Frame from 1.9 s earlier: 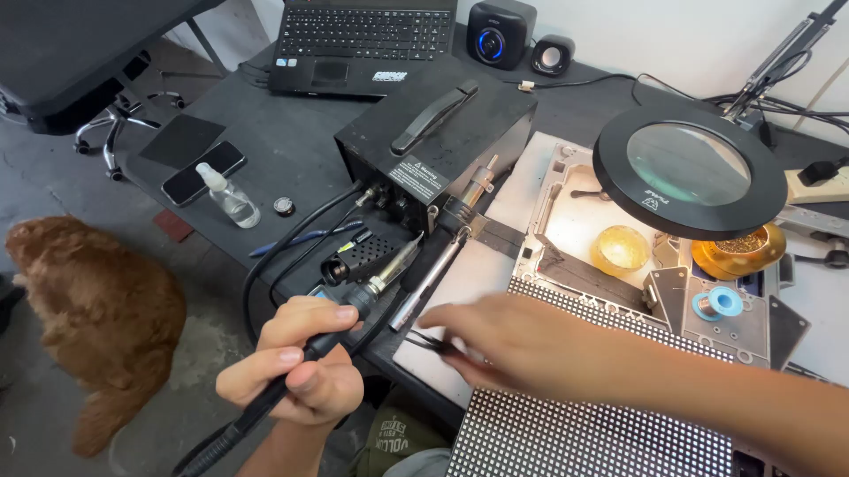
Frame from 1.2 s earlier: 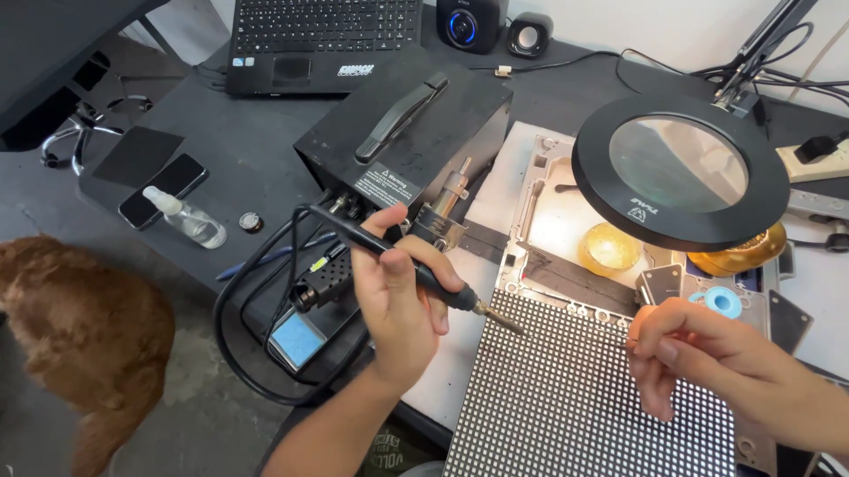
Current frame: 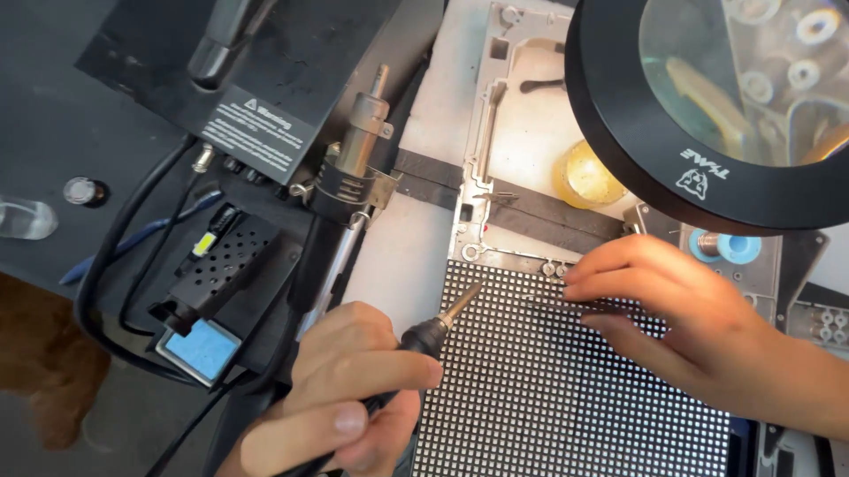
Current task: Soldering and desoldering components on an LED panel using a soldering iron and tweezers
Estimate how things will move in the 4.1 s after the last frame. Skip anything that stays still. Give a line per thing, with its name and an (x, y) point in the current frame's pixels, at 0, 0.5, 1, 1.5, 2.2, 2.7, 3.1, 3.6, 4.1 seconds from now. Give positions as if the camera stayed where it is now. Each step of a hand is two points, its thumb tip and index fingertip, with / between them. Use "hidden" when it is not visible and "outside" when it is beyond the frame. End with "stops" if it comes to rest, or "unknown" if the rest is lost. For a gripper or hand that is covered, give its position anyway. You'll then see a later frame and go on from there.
black soldering iron: (398, 374) (499, 393) (520, 369) (521, 353) (512, 257) (553, 338) (452, 361) (441, 260) (489, 327)
black tweezers: (600, 307) (661, 278) (645, 284) (636, 291) (632, 272) (652, 301) (634, 265) (653, 259) (655, 253)
left hand: (386, 400)/(348, 404) (507, 448)/(520, 424) (541, 386)/(546, 386) (545, 379)/(545, 371) (560, 314)/(565, 294) (586, 403)/(574, 407) (481, 416)/(480, 382) (490, 304)/(478, 277) (449, 386)/(470, 338)
right hand: (600, 323)/(569, 298) (629, 286)/(611, 265) (617, 299)/(599, 263) (607, 312)/(589, 270) (650, 279)/(609, 266) (655, 312)/(617, 304) (641, 275)/(608, 267) (637, 278)/(612, 256) (614, 279)/(605, 250)

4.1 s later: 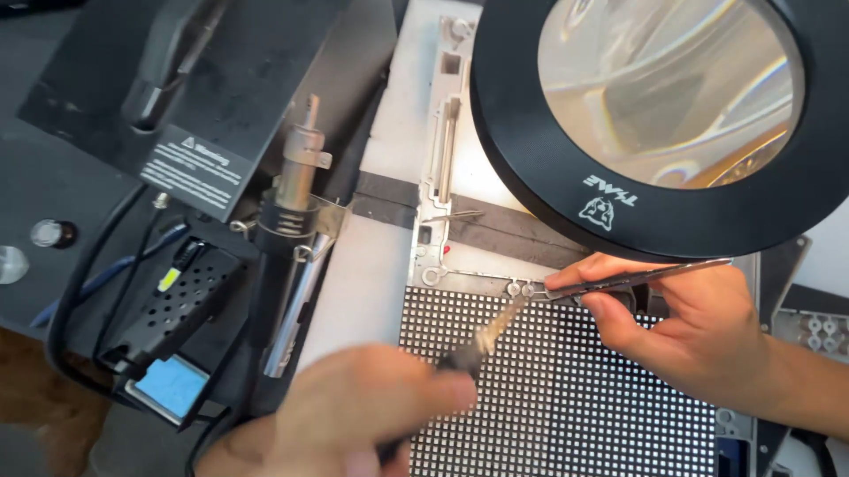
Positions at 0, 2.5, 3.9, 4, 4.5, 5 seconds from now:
black soldering iron: (444, 378) (493, 387) (510, 394) stops
black tweezers: (630, 278) (609, 307) stops
left hand: (398, 450)/(426, 390) (524, 435)/(515, 405) (539, 428)/(536, 418) (538, 429)/(533, 416) (533, 408)/(532, 403) (528, 416)/(532, 408)
right hand: (589, 307)/(578, 276) (569, 321)/(555, 280) stops

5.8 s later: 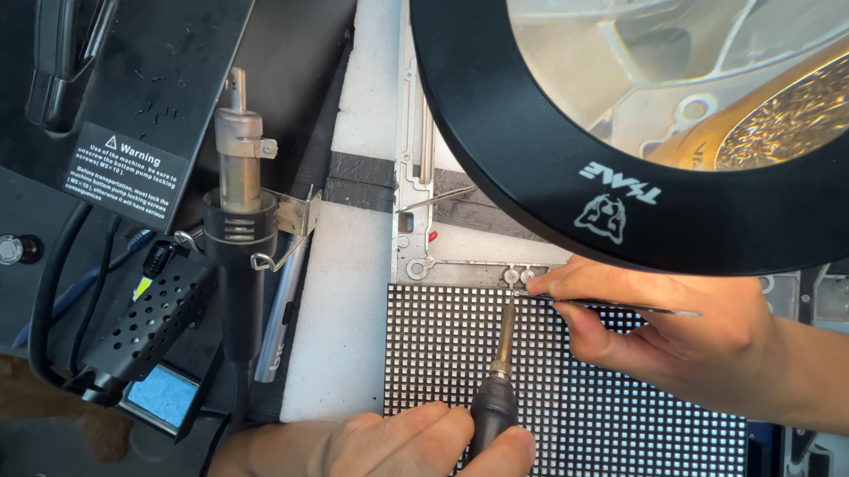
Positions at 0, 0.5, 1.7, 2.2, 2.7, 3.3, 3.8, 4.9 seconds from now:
left hand: (512, 453)/(507, 446) (520, 451)/(516, 439) (510, 456)/(514, 440) (497, 457)/(502, 440) (513, 455)/(524, 438) (505, 459)/(517, 437) (512, 461)/(530, 444) (523, 453)/(519, 456)

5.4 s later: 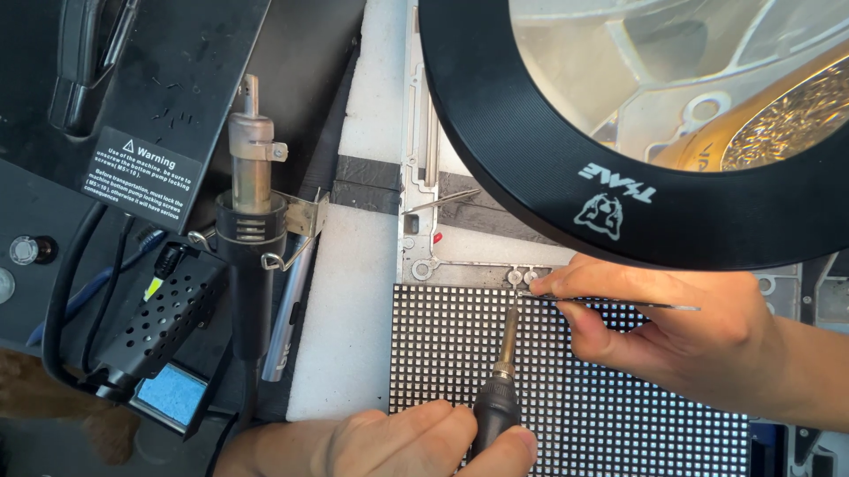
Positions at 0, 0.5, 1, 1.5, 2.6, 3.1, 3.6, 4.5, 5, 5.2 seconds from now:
black soldering iron: (495, 415) (494, 413) (495, 412) (497, 410) (498, 409) (500, 409) (496, 409) (440, 406) (439, 418) (441, 413)
black tweezers: (612, 301) (616, 302) (613, 301) (613, 300) (613, 298) (618, 297) (634, 342) (625, 335) (641, 316) (631, 307)
left hand: (523, 442)/(526, 431) (530, 456)/(519, 436) (518, 447)/(521, 435) (503, 424)/(520, 424) (504, 423)/(523, 424) (507, 427)/(527, 428) (466, 436)/(488, 449) (412, 476)/(450, 438) (450, 472)/(462, 449) (457, 455)/(463, 445)
right hand: (566, 320)/(551, 284) (566, 320)/(552, 284) (569, 316)/(553, 285) (569, 319)/(552, 286) (568, 318)/(552, 282) (571, 323)/(551, 280) (570, 332)/(557, 302) (566, 323)/(547, 297) (611, 318)/(569, 264) (602, 309)/(552, 269)

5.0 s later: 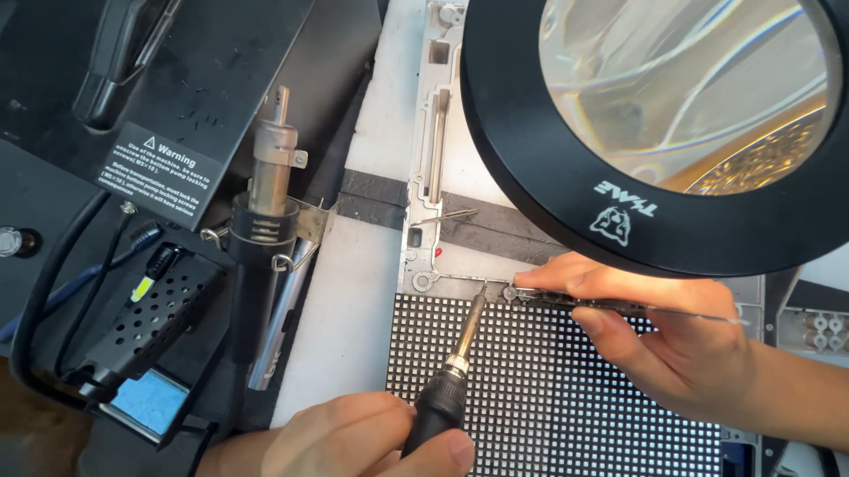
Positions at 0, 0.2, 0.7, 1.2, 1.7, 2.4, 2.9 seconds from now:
black soldering iron: (436, 411) (438, 407) outside hidden hidden outside outside
black tweezers: (626, 306) (618, 302) outside hidden hidden outside (262, 438)
left hand: (446, 462)/(458, 439) (452, 447)/(459, 436) outside unknown
right hand: (595, 322)/(558, 274) (587, 315)/(543, 279) (577, 433)/(589, 382) outside/(606, 443) outside/(620, 467) outside outside

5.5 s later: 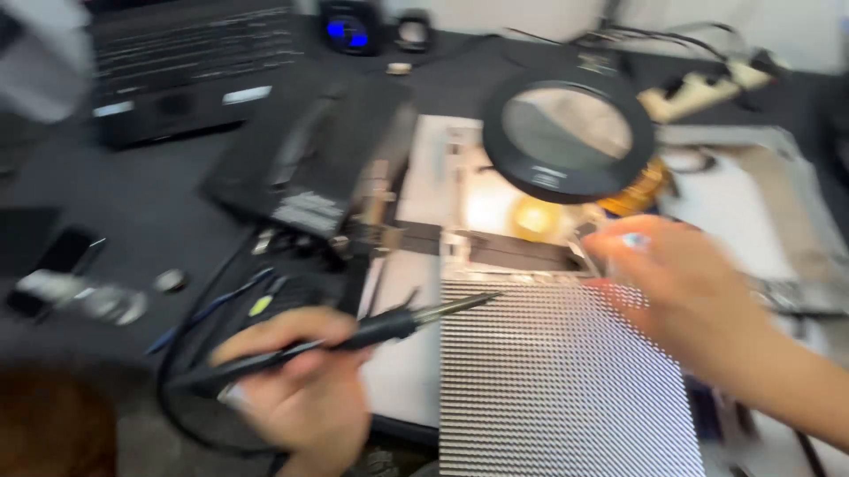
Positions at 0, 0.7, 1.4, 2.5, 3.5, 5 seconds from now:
black soldering iron: (356, 337) (407, 292) (429, 276) (463, 288) (547, 289) (434, 272)
blue solder wire spool: (634, 242) (604, 276) (581, 275) hidden hidden (640, 279)
gold brass-wool tip cleaner: (637, 189) (637, 189) (637, 189) (637, 189) (624, 240) (648, 205)
left hand: (311, 357)/(276, 340) (375, 300)/(366, 292) (393, 275)/(389, 268) (450, 301)/(432, 287) (578, 299)/(574, 269) (413, 280)/(407, 271)
right hand: (590, 293)/(587, 253) (598, 284)/(590, 256) (554, 313)/(574, 277) (641, 214)/(659, 133) (616, 289)/(609, 219) (599, 306)/(612, 284)

